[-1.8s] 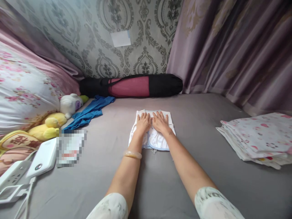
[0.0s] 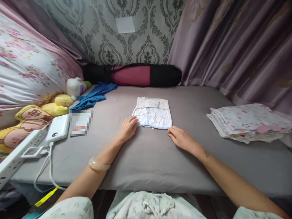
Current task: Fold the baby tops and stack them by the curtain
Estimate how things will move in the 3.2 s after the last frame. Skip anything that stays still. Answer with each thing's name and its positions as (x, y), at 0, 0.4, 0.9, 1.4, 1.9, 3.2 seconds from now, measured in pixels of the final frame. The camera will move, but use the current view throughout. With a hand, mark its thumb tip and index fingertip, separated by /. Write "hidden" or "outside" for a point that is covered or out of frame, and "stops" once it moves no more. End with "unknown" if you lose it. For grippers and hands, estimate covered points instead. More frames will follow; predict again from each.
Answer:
left hand: (137, 123)/(139, 121) (139, 124)/(142, 122) (142, 128)/(143, 122) (137, 125)/(135, 128) (137, 122)/(137, 123) (135, 116)/(137, 116)
right hand: (171, 134)/(169, 136) (163, 126)/(159, 126) (162, 126)/(160, 119) (170, 128)/(168, 131) (176, 128)/(165, 128) (173, 120)/(167, 120)

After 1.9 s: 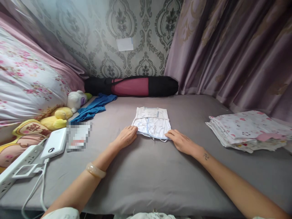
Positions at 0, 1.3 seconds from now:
left hand: (136, 133)/(137, 134) (134, 127)/(136, 127)
right hand: (176, 139)/(165, 139) (172, 131)/(166, 130)

